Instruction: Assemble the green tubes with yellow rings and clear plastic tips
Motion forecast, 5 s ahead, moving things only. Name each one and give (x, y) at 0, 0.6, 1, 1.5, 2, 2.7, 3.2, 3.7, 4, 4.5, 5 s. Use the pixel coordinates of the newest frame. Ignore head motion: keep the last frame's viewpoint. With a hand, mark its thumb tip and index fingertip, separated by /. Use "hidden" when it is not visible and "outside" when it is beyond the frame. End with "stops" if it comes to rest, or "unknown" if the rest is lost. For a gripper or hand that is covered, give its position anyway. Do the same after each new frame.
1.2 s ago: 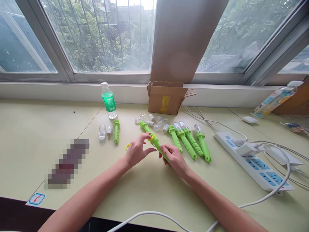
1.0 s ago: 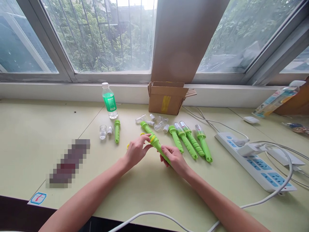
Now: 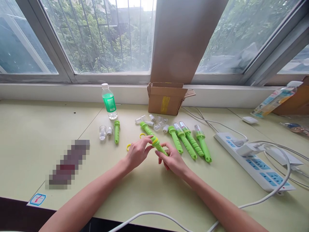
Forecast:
left hand: (152, 147)/(152, 145) (157, 152)/(153, 144) (153, 148)/(152, 146) (153, 147)/(153, 145) (152, 146)/(152, 145) (155, 148)/(153, 144) (152, 146)/(151, 145) stops

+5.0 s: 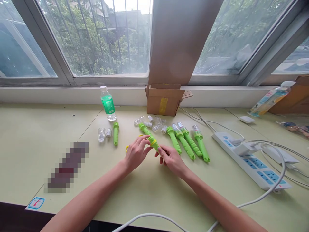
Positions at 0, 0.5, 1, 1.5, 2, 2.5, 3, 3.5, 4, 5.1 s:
yellow plastic ring: (154, 143) (152, 146) (150, 146) (152, 144) (153, 143) (155, 142) (155, 140) (159, 138) stops
left hand: (151, 147)/(150, 146) (154, 151)/(152, 146) (149, 148)/(150, 145) (150, 147)/(148, 146) (152, 148)/(149, 147) (151, 147)/(152, 143) (151, 147)/(152, 141) (151, 147)/(152, 143) (146, 142)/(148, 139) (135, 125)/(138, 119)
right hand: (157, 149)/(157, 155) (156, 151)/(155, 155) (153, 156)/(155, 152) (154, 153)/(156, 151) (159, 148)/(156, 155) (155, 151)/(154, 151) (156, 151)/(155, 146) (159, 149)/(161, 141) stops

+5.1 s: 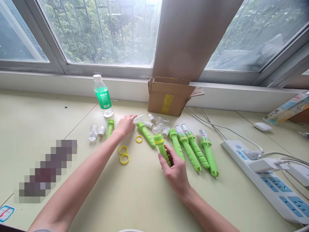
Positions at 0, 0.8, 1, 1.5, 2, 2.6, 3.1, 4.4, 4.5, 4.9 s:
green ribbed tube handle: (164, 154) (155, 157) (155, 157) (156, 157) (158, 153) (162, 152) (162, 151) (154, 161) (155, 159) (158, 155)
yellow plastic ring: (159, 142) (148, 151) (147, 151) (148, 152) (151, 147) (155, 145) (155, 145) (146, 158) (147, 156) (149, 149)
clear plastic cap: (139, 119) (137, 143) (133, 142) (133, 146) (133, 140) (141, 151) (139, 161) stops
small white light insert: (148, 124) (148, 124) (148, 124) (148, 124) (148, 124) (148, 124) (149, 125) (134, 153) (134, 150) (138, 143)
left hand: (133, 123)/(137, 117) (132, 136)/(136, 139) (138, 140)/(135, 141) (139, 141)/(137, 145) (131, 134)/(129, 133) (143, 152)/(143, 146) (149, 129)/(151, 125) (140, 148)/(141, 148) (142, 148)/(141, 145) (143, 144)/(140, 138)
right hand: (160, 155)/(161, 146) (156, 161)/(152, 149) (158, 161)/(154, 151) (160, 160)/(155, 153) (162, 156)/(159, 148) (163, 155)/(161, 147) (163, 155)/(161, 147) (158, 163)/(154, 155) (159, 162)/(154, 154) (160, 160)/(159, 155)

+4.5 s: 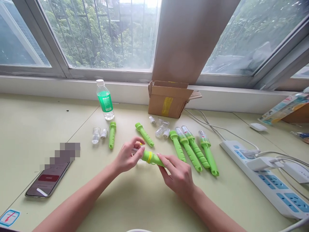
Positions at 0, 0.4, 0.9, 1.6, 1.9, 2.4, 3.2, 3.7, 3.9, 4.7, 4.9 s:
green ribbed tube handle: (157, 160) (160, 157) (161, 157) (162, 156) (161, 157) (162, 156) (161, 158) (171, 150) (170, 150) (158, 163) (158, 160)
yellow plastic ring: (150, 157) (152, 151) (152, 151) (154, 151) (155, 153) (154, 151) (153, 153) (165, 142) (164, 142) (150, 159) (149, 155)
clear plastic cap: (146, 160) (146, 160) (146, 160) (146, 160) (146, 160) (146, 160) (146, 160) (147, 169) (142, 146) (139, 158) (138, 153)
small white light insert: (138, 152) (141, 145) (142, 146) (144, 146) (143, 146) (144, 147) (143, 148) (156, 133) (156, 134) (141, 156) (140, 152)
left hand: (145, 149)/(144, 147) (146, 146)/(142, 140) (147, 149)/(144, 142) (147, 149)/(145, 142) (146, 147)/(146, 142) (145, 144)/(144, 142) (145, 147)/(144, 146) (152, 173)/(145, 162) (144, 149)/(142, 143) (144, 149)/(143, 153) (144, 147)/(142, 143)
right hand: (161, 164)/(157, 156) (162, 161)/(162, 156) (161, 162)/(160, 157) (163, 160)/(160, 153) (163, 162)/(159, 154) (163, 160)/(160, 151) (161, 162)/(159, 153) (170, 154)/(169, 146) (169, 154)/(169, 146) (159, 166)/(156, 157) (160, 164)/(157, 158)

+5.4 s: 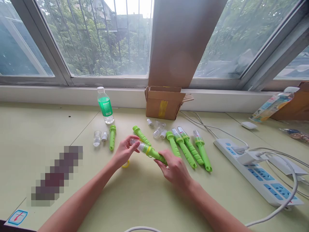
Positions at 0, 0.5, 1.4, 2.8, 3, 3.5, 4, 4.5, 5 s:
green ribbed tube handle: (156, 156) (156, 157) (156, 157) (152, 168) (153, 163) (152, 166) (153, 162) (157, 168) (157, 169)
yellow plastic ring: (148, 151) (149, 152) (149, 154) (144, 164) (144, 159) (144, 161) (144, 162) (149, 164) (148, 165)
clear plastic cap: (137, 144) (137, 147) (137, 147) (138, 160) (137, 155) (138, 159) (138, 160) hidden hidden
left hand: (141, 143)/(140, 140) (139, 141)/(140, 138) (142, 146)/(142, 142) (139, 151)/(138, 153) (142, 149)/(140, 150) (138, 148)/(138, 150) (143, 146)/(141, 156) (147, 153)/(143, 154) (145, 153)/(144, 153)
right hand: (158, 159)/(157, 156) (157, 160)/(157, 157) (157, 161)/(156, 157) (151, 171)/(148, 170) (155, 165)/(150, 160) (152, 169)/(149, 162) (159, 162)/(155, 161) (161, 170)/(160, 174) (159, 171)/(158, 174)

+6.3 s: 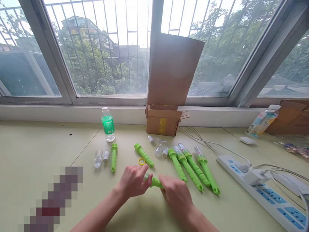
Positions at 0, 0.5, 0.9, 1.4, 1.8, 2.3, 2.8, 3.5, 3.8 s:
green ribbed tube handle: (158, 184) (158, 189) (158, 188) (167, 174) stops
yellow plastic ring: (151, 181) (149, 185) (150, 179) (163, 165) stops
left hand: (150, 174)/(147, 172) (146, 174)/(146, 174) (144, 170)/(147, 165) (142, 168)/(146, 161) (141, 171)/(145, 168) (140, 170)/(144, 169) (138, 168)/(143, 163) (140, 167)/(141, 161) (138, 167)/(140, 161)
right hand: (165, 184)/(163, 189) (164, 191)/(161, 194) (162, 194)/(151, 178) (171, 181)/(165, 164) (173, 187)/(161, 166) (166, 185)/(158, 170) (159, 184)/(156, 175) (159, 184)/(157, 174) (160, 183)/(160, 173)

